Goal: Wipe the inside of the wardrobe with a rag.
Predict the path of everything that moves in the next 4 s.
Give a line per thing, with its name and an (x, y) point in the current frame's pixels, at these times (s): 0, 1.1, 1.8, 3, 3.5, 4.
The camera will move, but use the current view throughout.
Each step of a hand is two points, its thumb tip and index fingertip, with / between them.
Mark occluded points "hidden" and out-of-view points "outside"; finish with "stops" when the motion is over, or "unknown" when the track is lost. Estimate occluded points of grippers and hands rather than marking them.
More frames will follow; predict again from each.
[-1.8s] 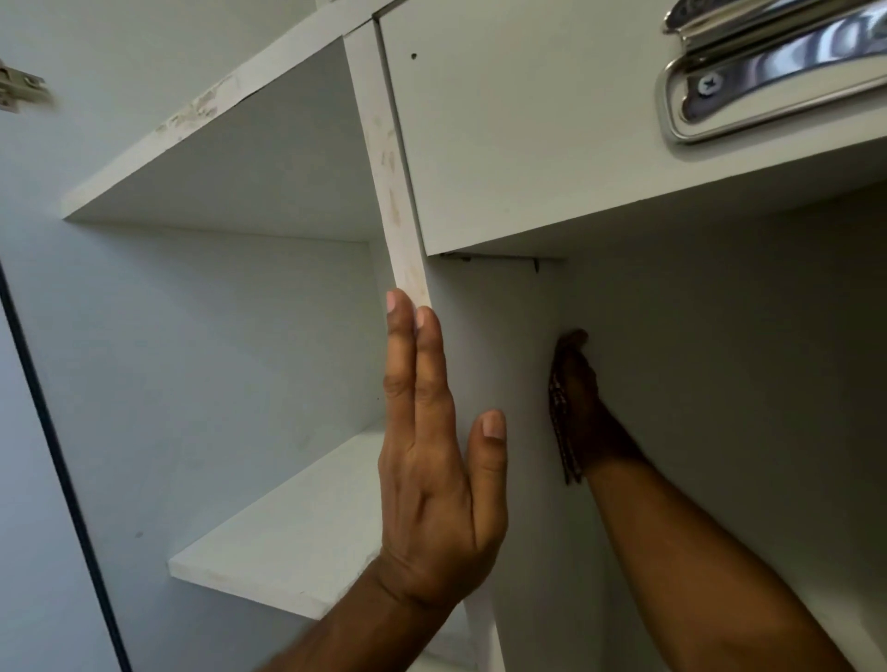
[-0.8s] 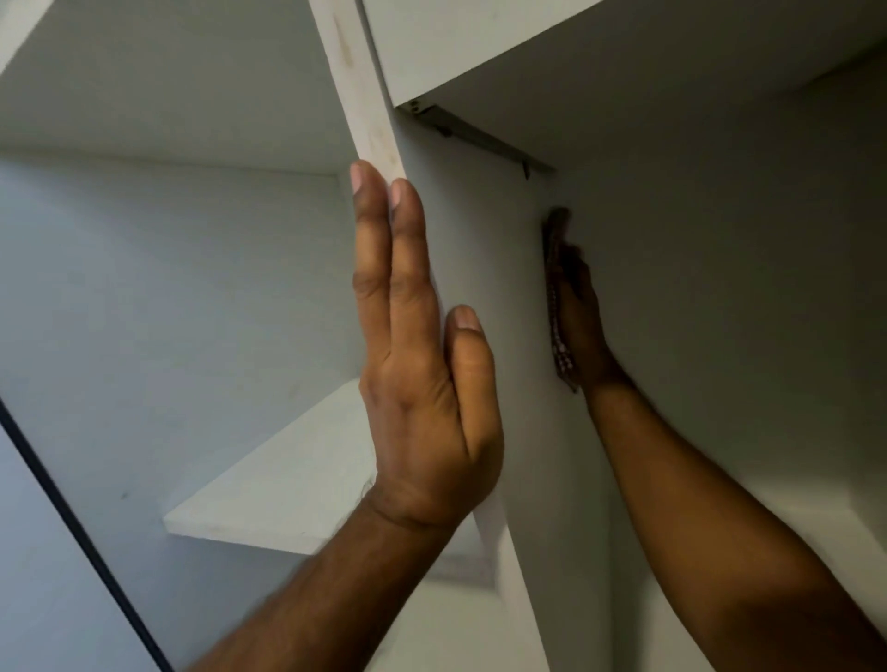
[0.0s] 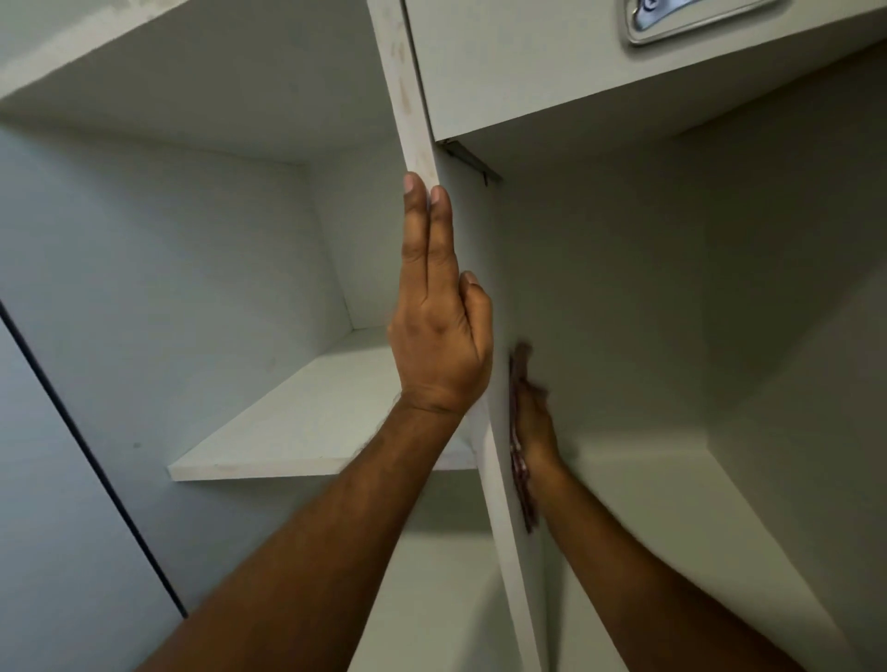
red and white checkered rag: (520, 432) (532, 597) (551, 596) hidden hidden (544, 556)
left hand: (455, 271)/(417, 196) (441, 281)/(465, 198) (555, 339)/(521, 323) (550, 333)/(528, 344) unknown
right hand: (523, 359)/(503, 366) (541, 562)/(535, 546) (545, 517)/(527, 530) unknown

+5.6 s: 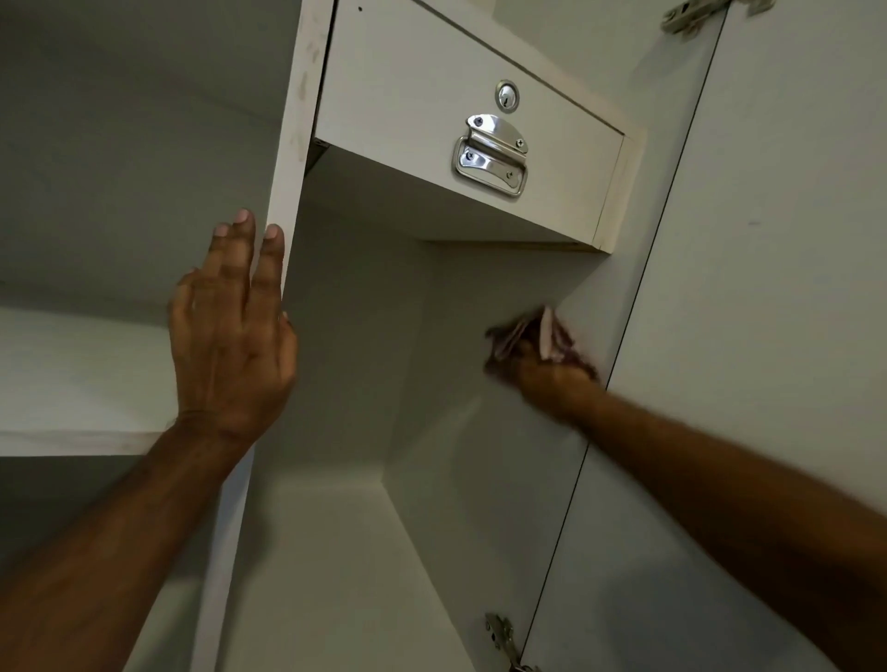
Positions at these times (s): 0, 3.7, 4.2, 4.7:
red and white checkered rag: (538, 344) hidden hidden (453, 416)

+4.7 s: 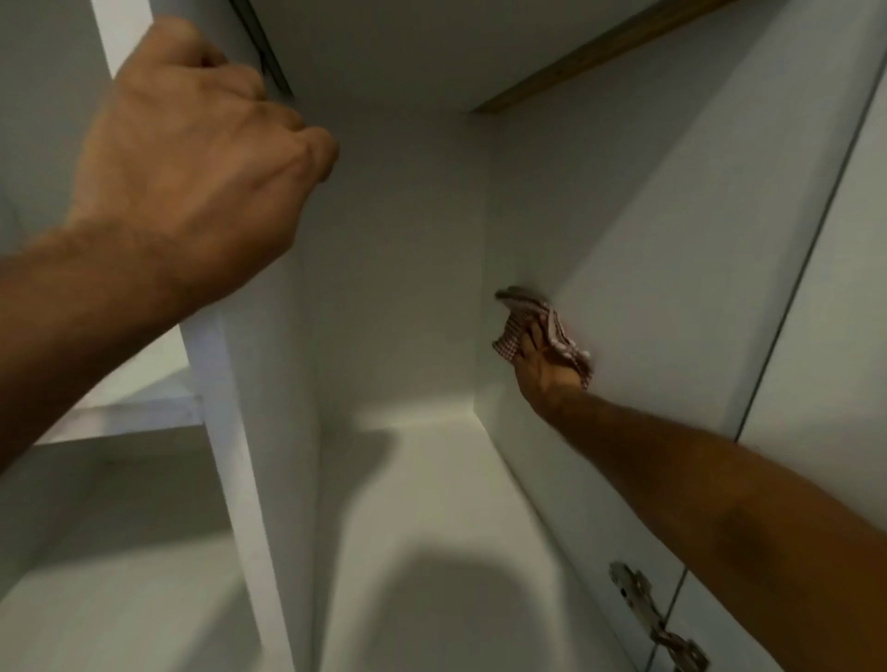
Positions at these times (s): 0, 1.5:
red and white checkered rag: (541, 333) (766, 111)
left hand: (278, 157)/(287, 159) (286, 172)/(287, 197)
right hand: (513, 368)/(518, 352) (714, 203)/(715, 119)

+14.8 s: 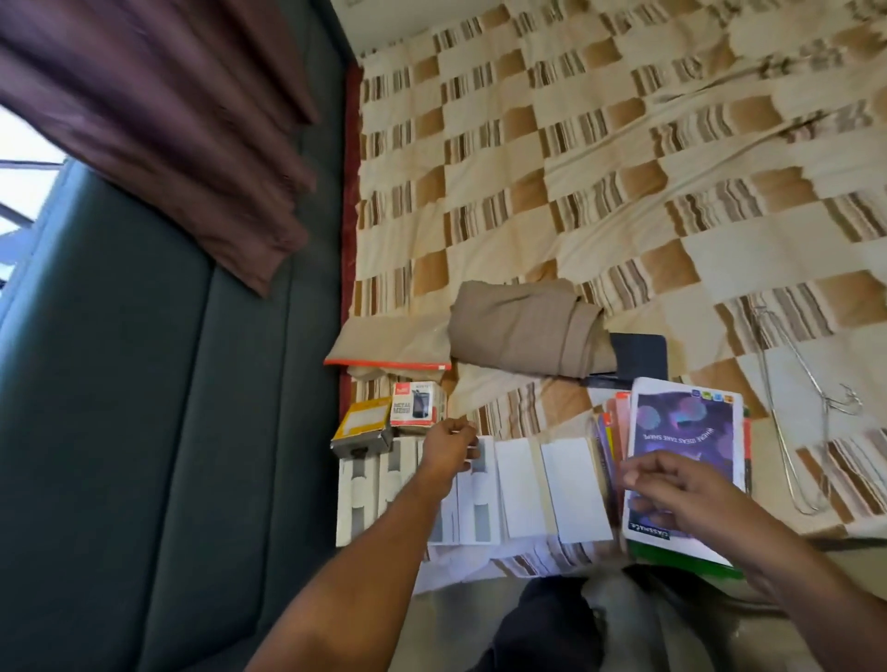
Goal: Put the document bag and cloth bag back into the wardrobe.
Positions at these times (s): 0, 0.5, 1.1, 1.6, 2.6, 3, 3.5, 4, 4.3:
translucent document bag with red zipper: (392, 344) (392, 344) (389, 340) (429, 346) outside hidden outside outside outside
left hand: (467, 431)/(471, 431) (393, 365)/(393, 377) (392, 344)/(392, 349) (428, 345)/(427, 342) outside outside unknown
right hand: (628, 481)/(620, 478) (517, 492)/(523, 491) (519, 448)/(511, 444) (467, 437)/(503, 372) unknown

